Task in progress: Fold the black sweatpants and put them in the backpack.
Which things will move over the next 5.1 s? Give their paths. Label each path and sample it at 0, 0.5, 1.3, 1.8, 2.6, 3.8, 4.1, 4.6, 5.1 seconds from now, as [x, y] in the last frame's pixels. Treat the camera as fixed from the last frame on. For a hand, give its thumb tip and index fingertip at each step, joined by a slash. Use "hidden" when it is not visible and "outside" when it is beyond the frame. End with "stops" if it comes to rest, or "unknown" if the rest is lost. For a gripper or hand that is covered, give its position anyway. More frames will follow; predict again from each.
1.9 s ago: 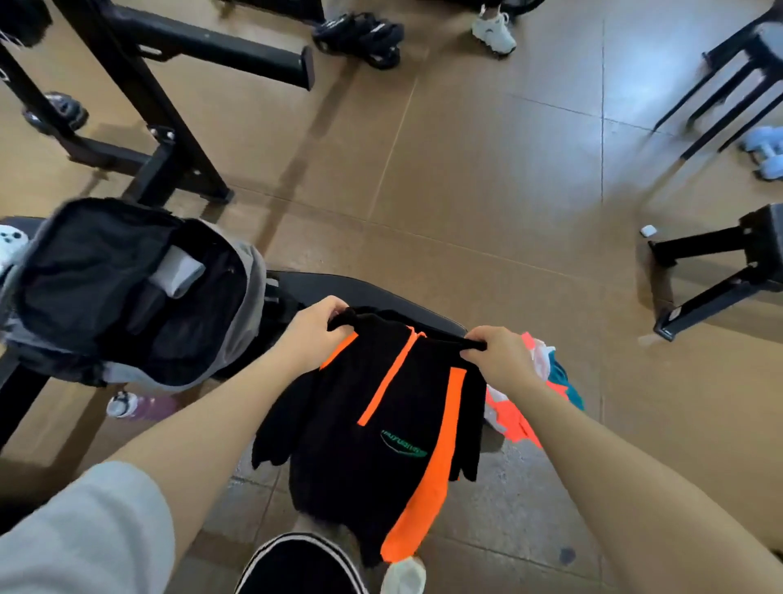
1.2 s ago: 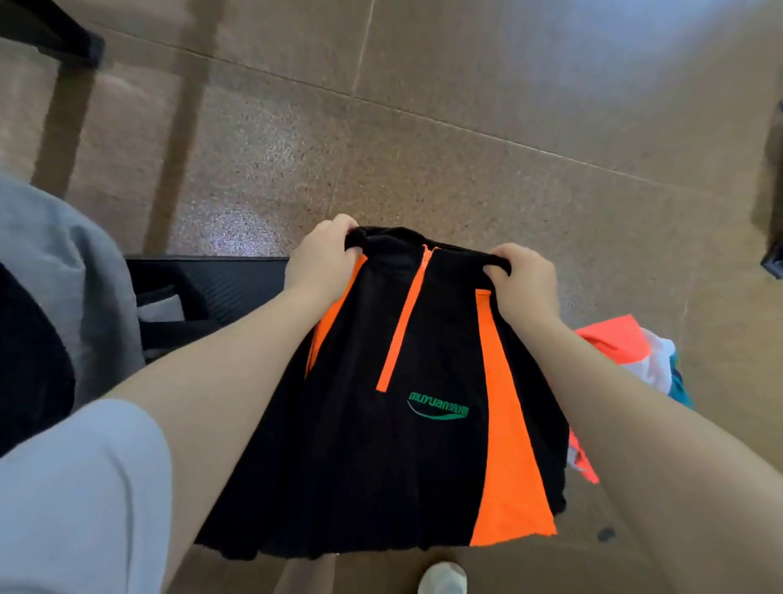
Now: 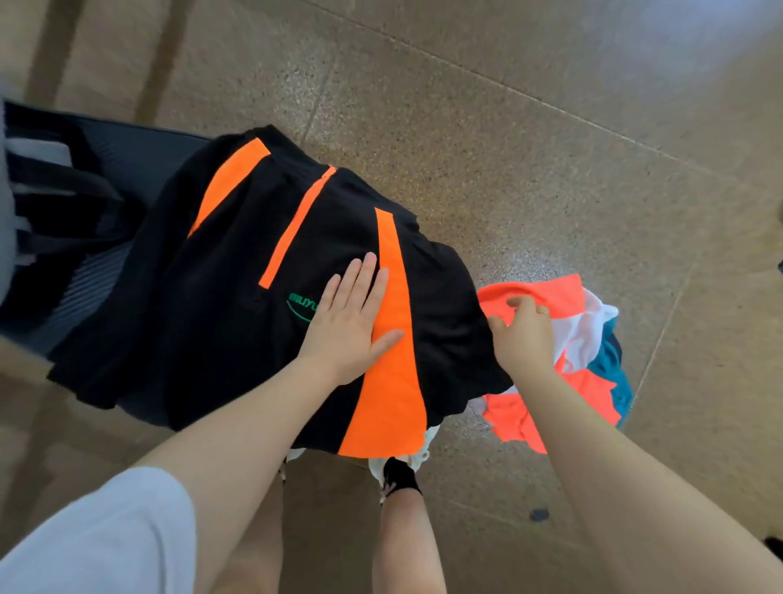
black and orange half-zip top: [294, 306] [289, 300] [207, 306] [170, 302] [143, 321] outside [115, 331] [169, 349] [167, 351]
left hand: [400, 322]/[380, 261] [166, 315]/[133, 266] [49, 286]/[14, 295] outside [77, 318]/[77, 312] outside outside [104, 393]/[90, 381] [81, 434]/[71, 429]
right hand: [493, 318]/[503, 306] [222, 283]/[204, 239] [185, 283]/[201, 242] [185, 284]/[204, 243] [56, 216]/[18, 211] outside [88, 180]/[46, 180] [73, 165]/[24, 165] [70, 162]/[31, 149]

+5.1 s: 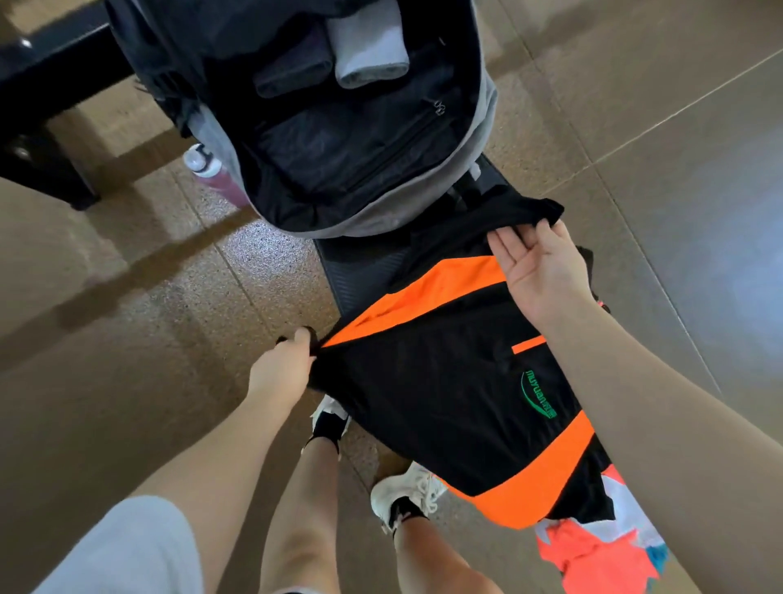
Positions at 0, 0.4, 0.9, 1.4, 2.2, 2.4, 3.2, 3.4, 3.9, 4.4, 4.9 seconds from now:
black and orange half-zip top: [471, 361] [476, 358] [498, 335] [488, 342] [506, 352] [503, 344] [513, 347] [509, 347] [506, 355] [523, 369] [555, 385]
left hand: [310, 349]/[299, 338] [312, 369]/[307, 353] [365, 285]/[345, 284] [326, 293]/[336, 265] [395, 325]/[415, 307] [411, 310]/[419, 318] [466, 308]/[487, 287] [476, 316]/[497, 270] [552, 418]/[578, 390] [594, 444]/[612, 410] [637, 433]/[609, 425]
right hand: [536, 221]/[525, 200] [548, 237]/[534, 215] [623, 188]/[597, 186] [544, 235]/[536, 256] [513, 294]/[530, 284] [499, 256]/[512, 249] [503, 308]/[514, 309] [509, 360]/[513, 361] [612, 460]/[634, 442] [608, 468]/[601, 475] [603, 481]/[615, 461]

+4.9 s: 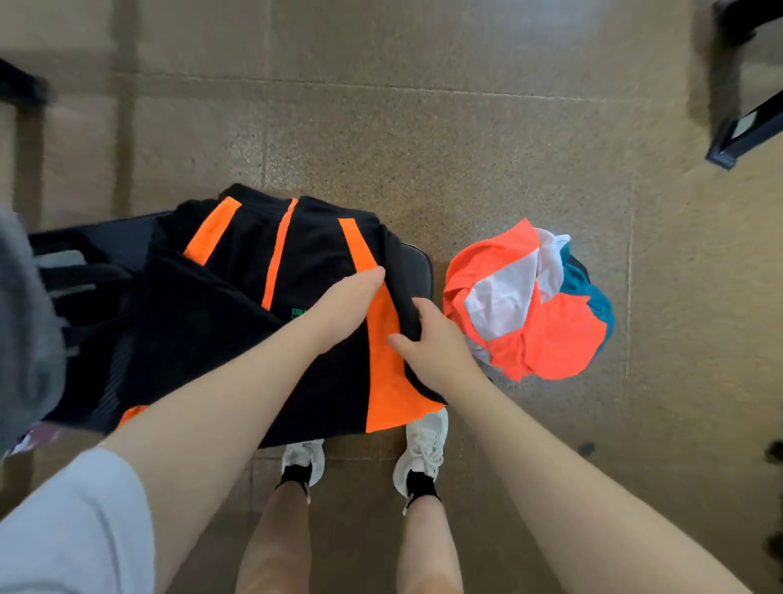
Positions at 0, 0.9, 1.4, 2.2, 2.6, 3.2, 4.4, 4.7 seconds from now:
black and orange half-zip top: [281, 318] [271, 322] [265, 331] [263, 344] [249, 388] [240, 399] [253, 420] [250, 424]
left hand: [382, 268]/[387, 276] [345, 360]/[338, 349] [248, 332]/[258, 287] [313, 417]/[301, 357] [206, 430]/[220, 400] [148, 436]/[129, 421] [179, 449]/[171, 424] [199, 457]/[195, 446]
right hand: [390, 333]/[400, 302] [404, 417]/[411, 405] [352, 425]/[352, 413] [347, 443]/[354, 472] [219, 418]/[218, 415] [161, 394]/[152, 373] [203, 460]/[218, 442] [213, 464]/[216, 462]

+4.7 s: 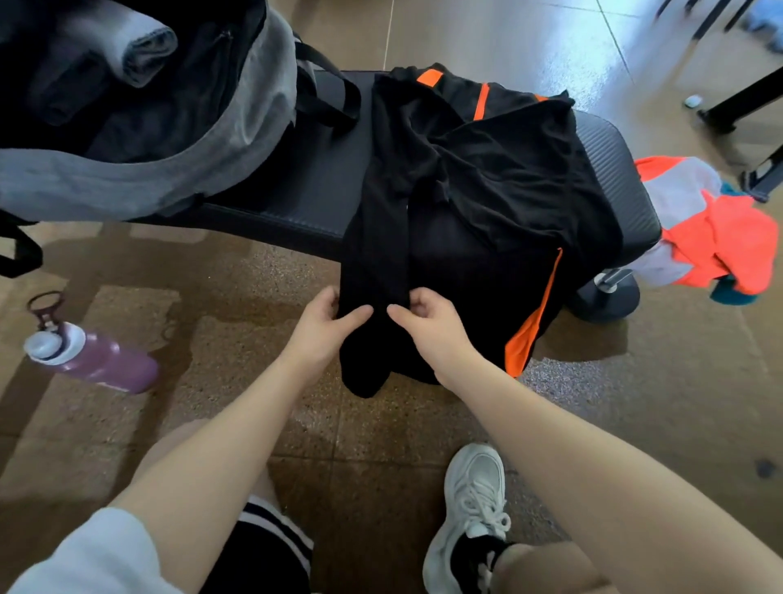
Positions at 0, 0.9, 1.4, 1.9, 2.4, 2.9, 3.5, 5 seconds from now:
black and orange half-zip top: [471, 220] [465, 209] [445, 222] [471, 215] [473, 244] [486, 244] [482, 194] [481, 145]
left hand: [368, 305]/[366, 289] [521, 323]/[514, 297] [492, 359]/[482, 348] [377, 338]/[354, 303] [388, 396]/[383, 376] [385, 330]/[384, 319] [403, 133]/[427, 153] [396, 53]/[392, 66]
right hand: [390, 307]/[391, 311] [547, 328]/[564, 318] [532, 347]/[551, 320] [503, 345]/[505, 330] [505, 418]/[505, 400] [572, 332]/[593, 322] [569, 155]/[561, 174] [561, 80]/[555, 97]

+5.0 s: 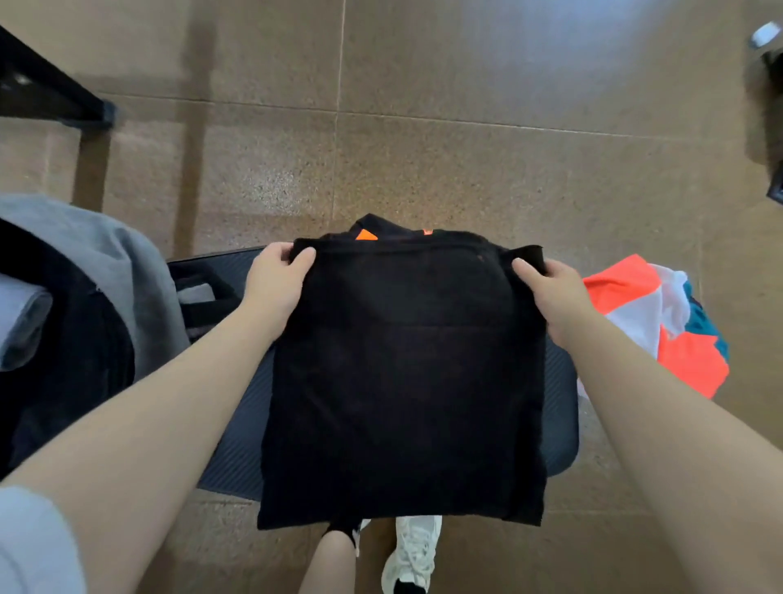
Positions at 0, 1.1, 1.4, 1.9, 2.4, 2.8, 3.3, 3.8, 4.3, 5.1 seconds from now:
black and orange half-zip top: [406, 374] [408, 361] [406, 361] [413, 381] [410, 373] [406, 375] [422, 516] outside [409, 385] [415, 351]
left hand: [313, 245]/[312, 246] [291, 446]/[264, 431] [285, 461]/[269, 452] [260, 484]/[272, 463] [256, 477]/[251, 488] [284, 453]/[281, 458] [226, 562]/[226, 566] [218, 477]/[211, 461] [269, 255]/[280, 270] [296, 198]/[285, 201]
right hand: [513, 259]/[507, 266] [525, 440]/[533, 441] [520, 486]/[537, 464] [543, 515]/[532, 495] [513, 495]/[519, 472] [495, 479]/[496, 475] outside/[620, 560] [672, 479]/[682, 475] [529, 232]/[518, 253] [501, 220]/[523, 224]

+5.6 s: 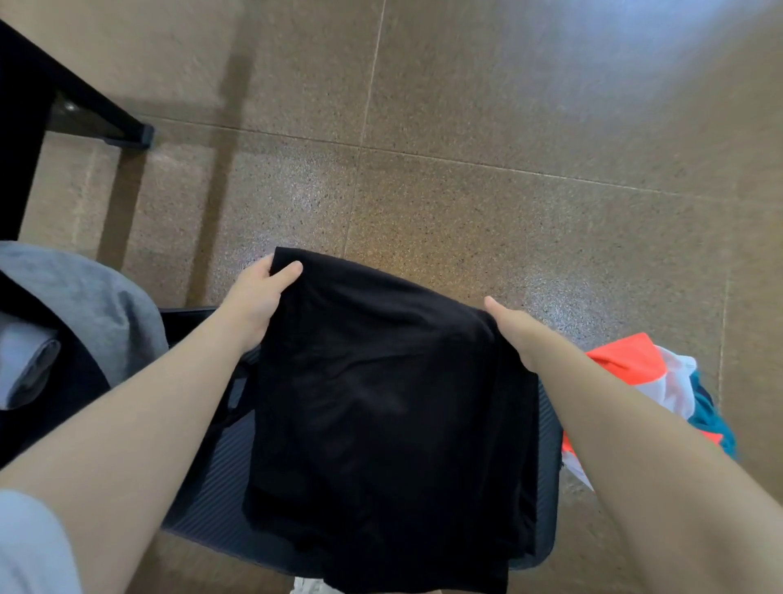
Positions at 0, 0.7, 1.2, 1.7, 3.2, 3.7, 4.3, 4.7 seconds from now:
black and orange half-zip top: [391, 435] [397, 413] [380, 480] [392, 503] [386, 479] [403, 456] [405, 442] [401, 487]
left hand: [300, 264]/[311, 260] [268, 270]/[263, 261] [249, 496]/[246, 500] [253, 489]/[253, 472] [323, 410]/[327, 368] [297, 396]/[293, 367] [278, 516]/[301, 482] [366, 528]/[355, 476]
right hand: [486, 297]/[492, 320] [556, 310]/[567, 292] [518, 531]/[528, 529] [543, 526]/[544, 511] [481, 422]/[482, 378] [530, 427]/[537, 404] [516, 536]/[502, 511] [522, 498]/[540, 471]

